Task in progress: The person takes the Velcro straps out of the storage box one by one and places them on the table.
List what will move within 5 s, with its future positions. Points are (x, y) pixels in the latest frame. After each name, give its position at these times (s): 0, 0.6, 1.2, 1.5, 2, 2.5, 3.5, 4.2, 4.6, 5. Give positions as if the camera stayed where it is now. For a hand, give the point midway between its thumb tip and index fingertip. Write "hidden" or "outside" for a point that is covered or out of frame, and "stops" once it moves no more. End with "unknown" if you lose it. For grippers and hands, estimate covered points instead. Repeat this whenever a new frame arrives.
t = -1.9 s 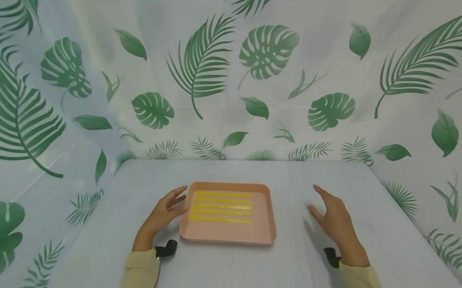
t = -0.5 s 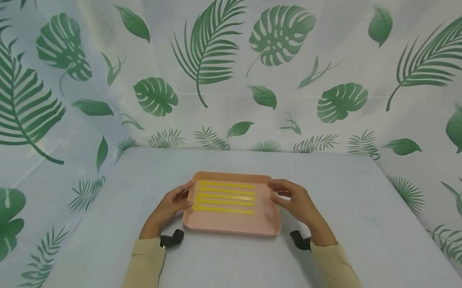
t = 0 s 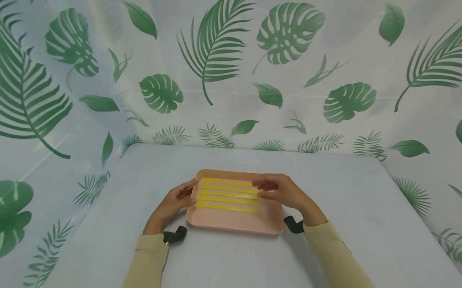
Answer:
yellow Velcro strap: (227, 208) (227, 208) (227, 208) (226, 208) (227, 211) (230, 205) (262, 192) (279, 182) (290, 183) (293, 189)
right hand: (262, 189) (247, 193) (241, 203) (242, 206) (243, 206) (244, 203) (265, 185) (288, 176) (297, 179) (301, 183)

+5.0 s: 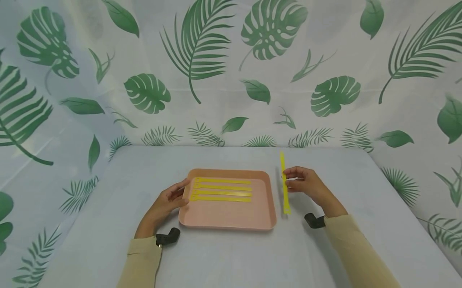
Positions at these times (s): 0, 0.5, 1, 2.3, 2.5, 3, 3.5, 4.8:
yellow Velcro strap: (284, 184) (284, 194) (285, 194) (268, 194) stops
right hand: (291, 179) (290, 188) (292, 190) (280, 175) (275, 174) (264, 173) (252, 174) (232, 193)

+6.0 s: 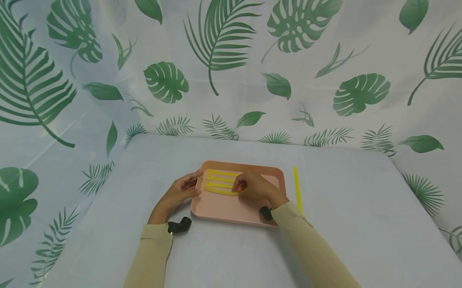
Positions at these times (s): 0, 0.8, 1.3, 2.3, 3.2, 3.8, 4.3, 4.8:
yellow Velcro strap: (234, 194) (246, 189) (261, 182) (298, 183) (325, 189) (325, 197) (328, 198) (320, 198)
right hand: (246, 193) (255, 184) (266, 175) (299, 179) (319, 181) (318, 188) stops

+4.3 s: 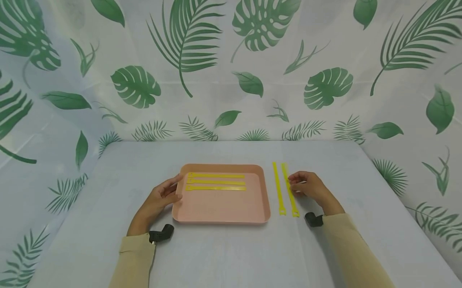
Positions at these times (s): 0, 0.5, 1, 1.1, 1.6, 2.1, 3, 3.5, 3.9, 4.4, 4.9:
yellow Velcro strap: (290, 190) (272, 189) stops
right hand: (296, 184) (298, 181) (289, 175) (287, 175) (279, 171) (270, 168) (250, 168) (238, 175) (232, 178) (228, 182) (227, 186)

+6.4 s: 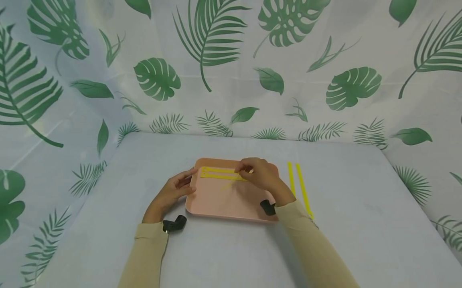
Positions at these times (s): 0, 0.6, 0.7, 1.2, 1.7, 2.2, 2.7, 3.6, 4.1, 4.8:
yellow Velcro strap: (239, 173) (245, 172) (247, 172) (255, 172) (265, 174) (278, 174) (293, 175) (312, 182) (318, 187) (317, 194)
right hand: (247, 173) (252, 168) (253, 168) (262, 167) (272, 166) (285, 167) (300, 168) (318, 175) (324, 180) (322, 187)

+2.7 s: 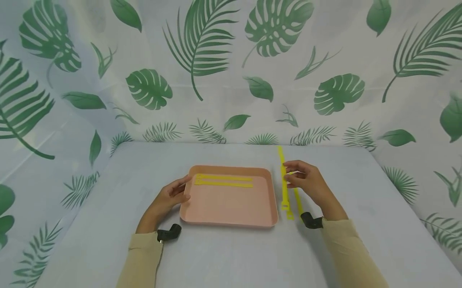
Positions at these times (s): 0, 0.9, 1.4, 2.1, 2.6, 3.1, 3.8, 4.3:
yellow Velcro strap: (284, 178) (303, 185) (309, 190) (309, 197) stops
right hand: (291, 172) (310, 178) (315, 183) (314, 190) (316, 191) (314, 180) (295, 171) (279, 167)

